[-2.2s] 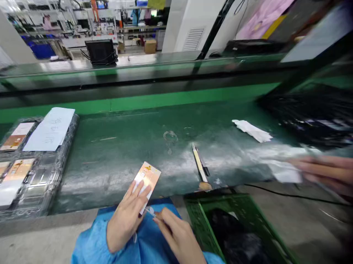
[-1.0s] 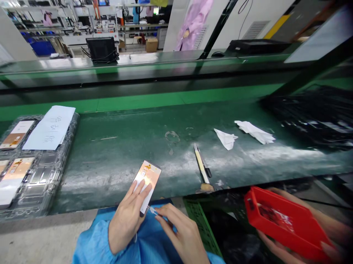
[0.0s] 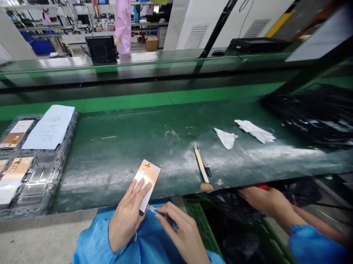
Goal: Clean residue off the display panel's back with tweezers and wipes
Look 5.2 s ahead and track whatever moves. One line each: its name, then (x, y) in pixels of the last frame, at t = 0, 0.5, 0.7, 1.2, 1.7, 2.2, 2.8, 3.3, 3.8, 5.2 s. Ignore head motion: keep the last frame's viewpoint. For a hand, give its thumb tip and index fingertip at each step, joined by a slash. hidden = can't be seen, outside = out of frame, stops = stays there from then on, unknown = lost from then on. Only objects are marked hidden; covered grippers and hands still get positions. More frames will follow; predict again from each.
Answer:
white and copper display panel: (144, 186) (144, 185) (144, 185) (144, 186) (133, 186) (128, 184) (128, 188) stops
metal tweezers: (159, 213) (158, 213) (158, 213) (167, 208) (147, 176) (165, 194) (158, 206) (156, 204) (158, 205) (160, 210)
left hand: (144, 204)/(151, 185) (146, 204)/(151, 186) (144, 203)/(151, 185) (142, 209)/(149, 192) (136, 206)/(144, 190) (139, 202)/(142, 185) (142, 213)/(142, 191) (142, 212)/(141, 191) stops
right hand: (158, 215)/(155, 215) (157, 213)/(155, 216) (155, 211)/(157, 220) (161, 210)/(159, 206) (139, 179)/(136, 180) (168, 198)/(162, 192) (161, 210)/(157, 207) (159, 207)/(156, 210) stops

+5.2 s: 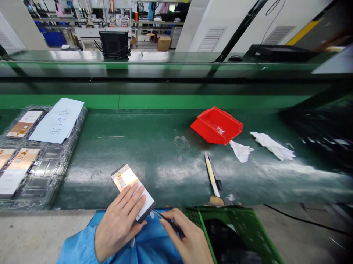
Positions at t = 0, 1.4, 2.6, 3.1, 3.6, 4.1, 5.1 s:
metal tweezers: (165, 219) (165, 221) (156, 218) stops
left hand: (143, 217)/(147, 197) (137, 216)/(147, 200) (134, 213)/(148, 209) (136, 215)/(146, 202) (136, 214)/(148, 203) (135, 215)/(146, 197) (134, 217)/(147, 208)
right hand: (163, 217)/(161, 221) (161, 219)/(160, 222) (156, 216)/(159, 225) (157, 214)/(161, 229) (158, 219)/(163, 232) (159, 219)/(158, 221) (159, 222)/(159, 226)

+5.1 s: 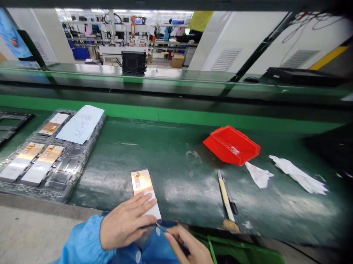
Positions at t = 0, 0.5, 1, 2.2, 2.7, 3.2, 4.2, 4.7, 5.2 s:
white and copper display panel: (146, 197) (146, 197) (146, 197) (148, 197) (150, 199) (151, 199) (158, 191) stops
metal tweezers: (166, 231) hidden hidden (163, 232) (160, 232) (160, 235) hidden hidden hidden

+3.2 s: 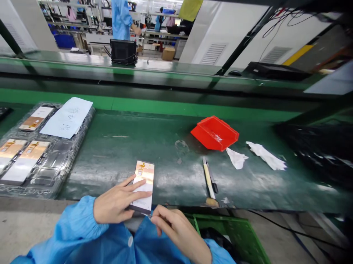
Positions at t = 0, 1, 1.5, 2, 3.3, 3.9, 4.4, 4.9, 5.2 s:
white and copper display panel: (142, 186) (149, 178) (149, 178) (149, 178) (149, 178) (149, 178) (149, 178) (150, 183) (152, 183)
metal tweezers: (151, 217) hidden hidden hidden (244, 178) (192, 190) (179, 181) (178, 208) (173, 220)

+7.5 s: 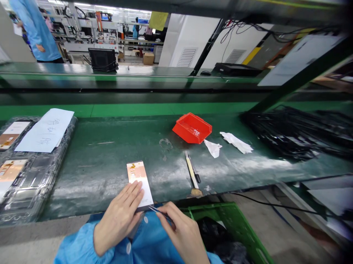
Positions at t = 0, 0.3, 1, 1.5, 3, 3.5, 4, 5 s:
white and copper display panel: (140, 185) (139, 184) (139, 184) (140, 184) (140, 184) (140, 185) (138, 185) (137, 204)
metal tweezers: (161, 213) (159, 211) (161, 212) (159, 211) (166, 227) (164, 220) (167, 218) (157, 166)
left hand: (138, 207)/(146, 190) (138, 206)/(146, 190) (138, 207)/(146, 190) (138, 207)/(146, 190) (127, 223)/(124, 231) (132, 218)/(137, 205) (143, 209)/(151, 195) (116, 190)/(123, 196)
right hand: (159, 213)/(157, 214) (158, 213)/(157, 216) (161, 213)/(159, 215) (160, 212)/(158, 217) (163, 225)/(160, 225) (162, 221)/(159, 220) (165, 219)/(161, 218) (147, 173)/(144, 174)

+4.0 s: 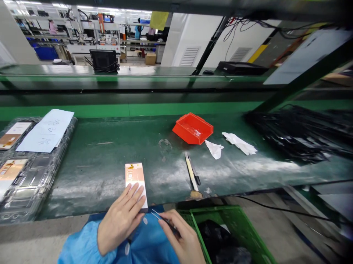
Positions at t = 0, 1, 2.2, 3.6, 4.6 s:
white and copper display panel: (136, 186) (131, 205) (139, 152) (140, 155) (139, 156)
metal tweezers: (164, 220) (153, 167) (150, 139) stops
left hand: (140, 211)/(148, 197) (110, 191)/(117, 197) (130, 137)/(132, 134) (131, 141)/(133, 137) (128, 138)/(131, 139)
right hand: (161, 221)/(158, 220) (143, 174)/(140, 175) (139, 139)/(141, 135) (139, 138)/(146, 130) (137, 139)/(144, 131)

